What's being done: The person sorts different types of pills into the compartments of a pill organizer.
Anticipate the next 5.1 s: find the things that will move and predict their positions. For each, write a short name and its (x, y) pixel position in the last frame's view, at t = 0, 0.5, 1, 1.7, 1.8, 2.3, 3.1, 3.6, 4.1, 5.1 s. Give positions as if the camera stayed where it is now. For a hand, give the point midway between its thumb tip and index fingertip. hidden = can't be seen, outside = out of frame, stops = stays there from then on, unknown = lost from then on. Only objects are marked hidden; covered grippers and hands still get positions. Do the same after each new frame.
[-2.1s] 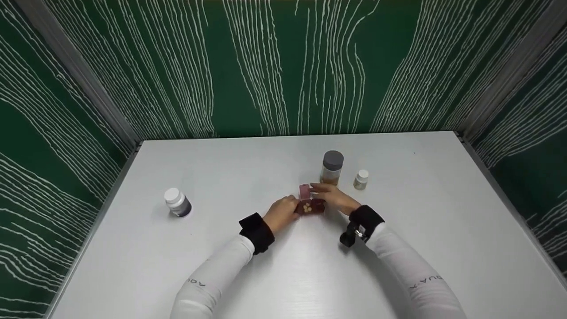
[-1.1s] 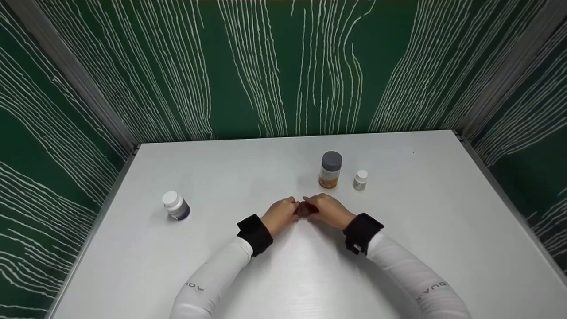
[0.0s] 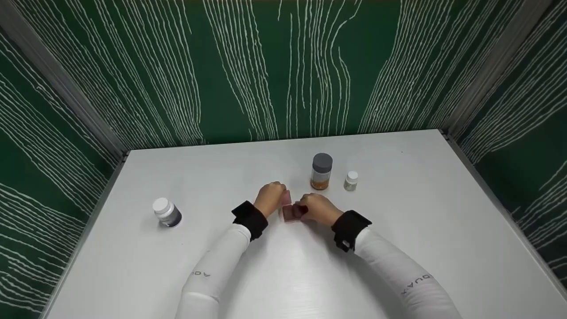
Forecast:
white pill bottle with dark purple label: (169, 215) (169, 215) (169, 215) (172, 214) (180, 212) (277, 224) (305, 234) stops
white bottle cap: (161, 206) (161, 206) (161, 206) (165, 204) (174, 201) (276, 212) (304, 222) stops
left hand: (295, 192) (255, 178) (167, 203) (184, 209) (193, 207) (290, 218) (319, 230) stops
right hand: (311, 214) (311, 211) (322, 203) (351, 212) (352, 212) (333, 213) (314, 225) stops

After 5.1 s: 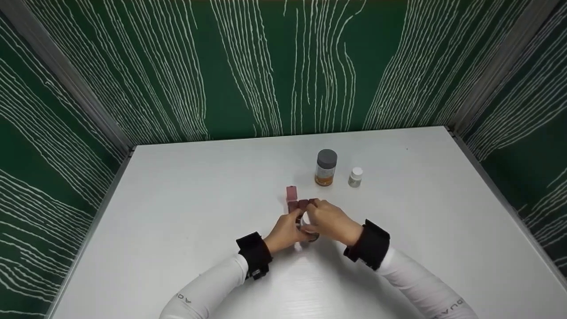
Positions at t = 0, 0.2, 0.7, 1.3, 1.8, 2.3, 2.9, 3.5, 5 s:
white pill bottle with dark purple label: (309, 230) (309, 230) (310, 229) (310, 228) (309, 220) (313, 212) (315, 200) (305, 201) (301, 198)
white bottle cap: (307, 219) (307, 218) (326, 198) (339, 202) stops
left hand: (325, 224) (325, 225) (323, 227) (324, 227) (323, 219) (326, 212) (302, 206) (302, 209) (303, 212)
right hand: (318, 221) (320, 221) (334, 197) (351, 200) (339, 209) (322, 211) (324, 199) (318, 194) (311, 195)

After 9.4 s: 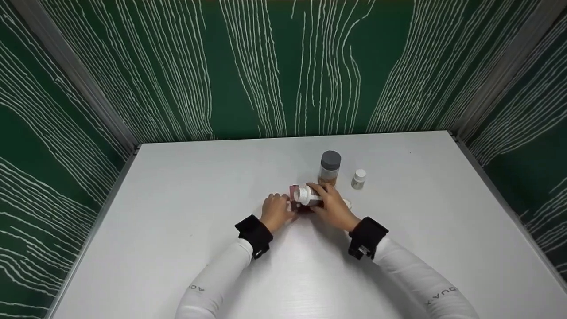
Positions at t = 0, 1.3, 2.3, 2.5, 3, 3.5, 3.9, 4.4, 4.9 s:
white pill bottle with dark purple label: (309, 196) (310, 226) stops
white bottle cap: (347, 204) (342, 204) (321, 202) (314, 208) (311, 214) stops
left hand: (304, 206) (326, 221) stops
right hand: (321, 195) (342, 203) (334, 203) (329, 209) (323, 213) (321, 216) stops

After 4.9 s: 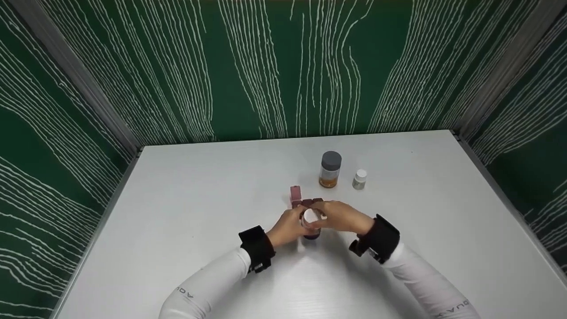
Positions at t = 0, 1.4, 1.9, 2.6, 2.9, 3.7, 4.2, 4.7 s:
white pill bottle with dark purple label: (311, 229) (312, 228) (311, 228) (311, 228) (295, 199) (291, 176) stops
white bottle cap: (311, 215) (312, 215) (312, 216) (312, 216) (293, 186) (291, 163) stops
left hand: (327, 219) (327, 221) (326, 221) (327, 219) (310, 190) (305, 167) (305, 169) (298, 161)
right hand: (321, 217) (322, 218) (321, 218) (321, 216) (337, 214) (340, 221) (337, 219) (328, 205)

